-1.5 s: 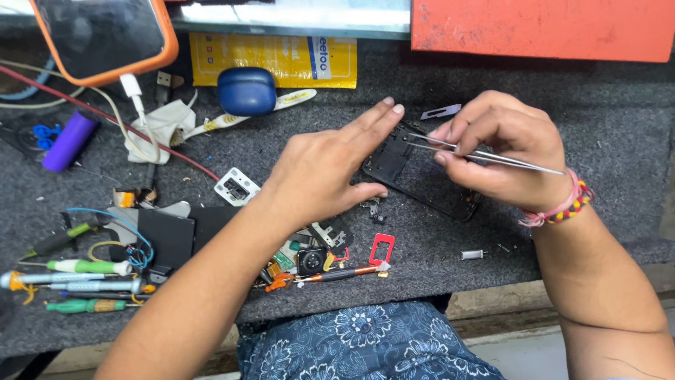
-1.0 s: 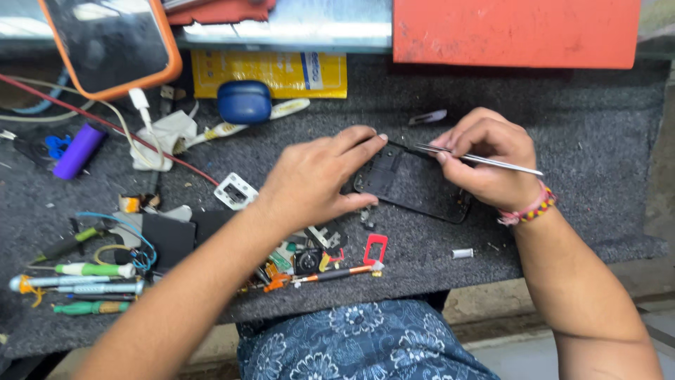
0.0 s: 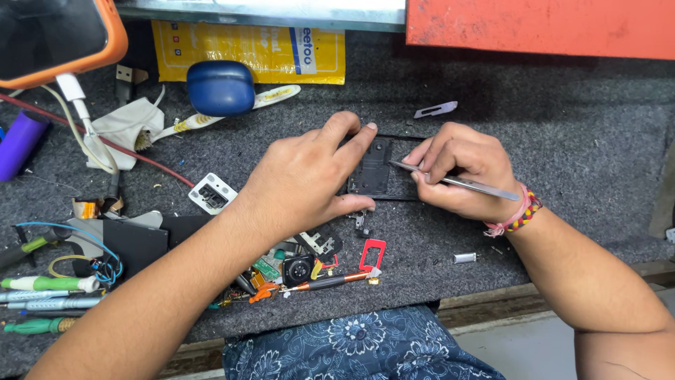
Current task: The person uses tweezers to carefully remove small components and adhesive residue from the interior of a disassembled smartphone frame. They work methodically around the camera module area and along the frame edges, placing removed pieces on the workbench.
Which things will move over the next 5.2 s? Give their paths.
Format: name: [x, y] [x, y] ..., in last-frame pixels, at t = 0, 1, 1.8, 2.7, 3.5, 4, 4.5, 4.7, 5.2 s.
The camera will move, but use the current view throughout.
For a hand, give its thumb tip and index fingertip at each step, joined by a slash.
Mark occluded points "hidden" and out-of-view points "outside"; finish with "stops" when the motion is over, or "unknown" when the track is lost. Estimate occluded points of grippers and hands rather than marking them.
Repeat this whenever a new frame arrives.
metal tweezers: [454, 180] [458, 175] [452, 176] [444, 184] [448, 185] [445, 186] [444, 185] [450, 181] [442, 189]
right hand: [414, 176]/[436, 182] [418, 178]/[438, 178] [410, 176]/[434, 180] [405, 181]/[432, 184] [404, 179]/[434, 184] [403, 182]/[429, 185] [403, 181]/[429, 185] [407, 179]/[434, 184] [401, 183]/[426, 188]

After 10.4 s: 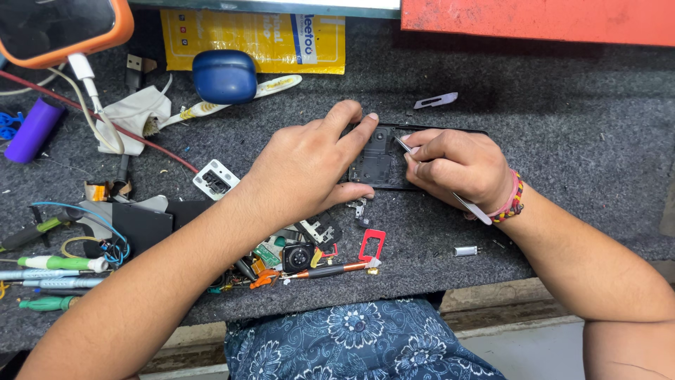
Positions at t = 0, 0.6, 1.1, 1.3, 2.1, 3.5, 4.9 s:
metal tweezers: [443, 183] [452, 177] [427, 205] [422, 202] [428, 199] [486, 151] [511, 99]
left hand: [368, 200]/[370, 118] [368, 200]/[370, 119] [368, 202]/[369, 116] [368, 203]/[367, 115] [372, 198]/[373, 146] [372, 193]/[376, 151] [350, 188]/[353, 161]
right hand: [405, 165]/[421, 169] [414, 149]/[436, 158] [399, 202]/[401, 195] [396, 198]/[397, 192] [399, 196]/[404, 191] [442, 128]/[467, 136] [467, 96]/[486, 91]

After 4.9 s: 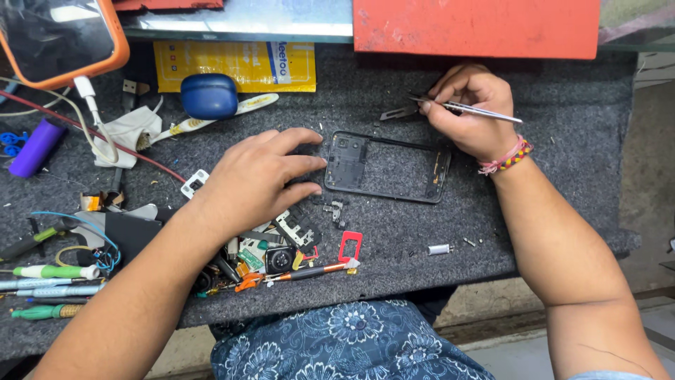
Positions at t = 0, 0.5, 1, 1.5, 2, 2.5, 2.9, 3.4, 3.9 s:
metal tweezers: [465, 109] [467, 108] [462, 108] [452, 122] [427, 155] [396, 175] [389, 180] [388, 181] [398, 185]
left hand: [316, 194]/[318, 169] [327, 200]/[330, 142] [330, 202]/[338, 135] [336, 200]/[332, 128] [335, 198]/[332, 116] [335, 199]/[333, 119] stops
right hand: [426, 108]/[441, 102] [426, 108]/[440, 102] [422, 109]/[437, 103] [417, 127]/[433, 116] [397, 160]/[408, 157] [372, 180]/[383, 175] [367, 184]/[377, 181] [364, 184]/[375, 179] [368, 187]/[388, 185]

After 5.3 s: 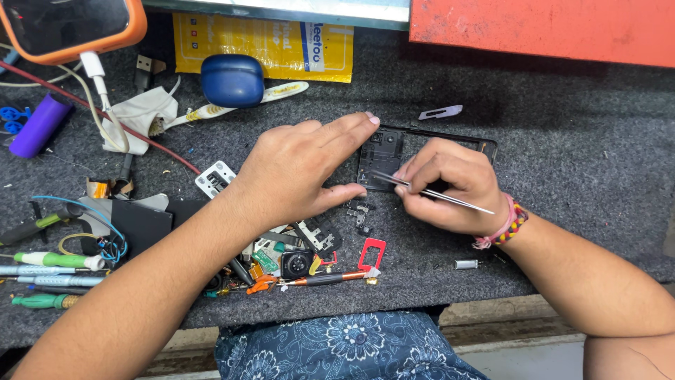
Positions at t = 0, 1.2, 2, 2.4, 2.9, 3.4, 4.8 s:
metal tweezers: [432, 193] [416, 200] [407, 206] [417, 195] [403, 212] [394, 214] [412, 196]
right hand: [401, 193]/[417, 191] [389, 200]/[399, 196] [384, 201]/[394, 198] [390, 193]/[404, 192] [380, 207]/[392, 205] [373, 205]/[384, 208] [382, 188]/[401, 189]

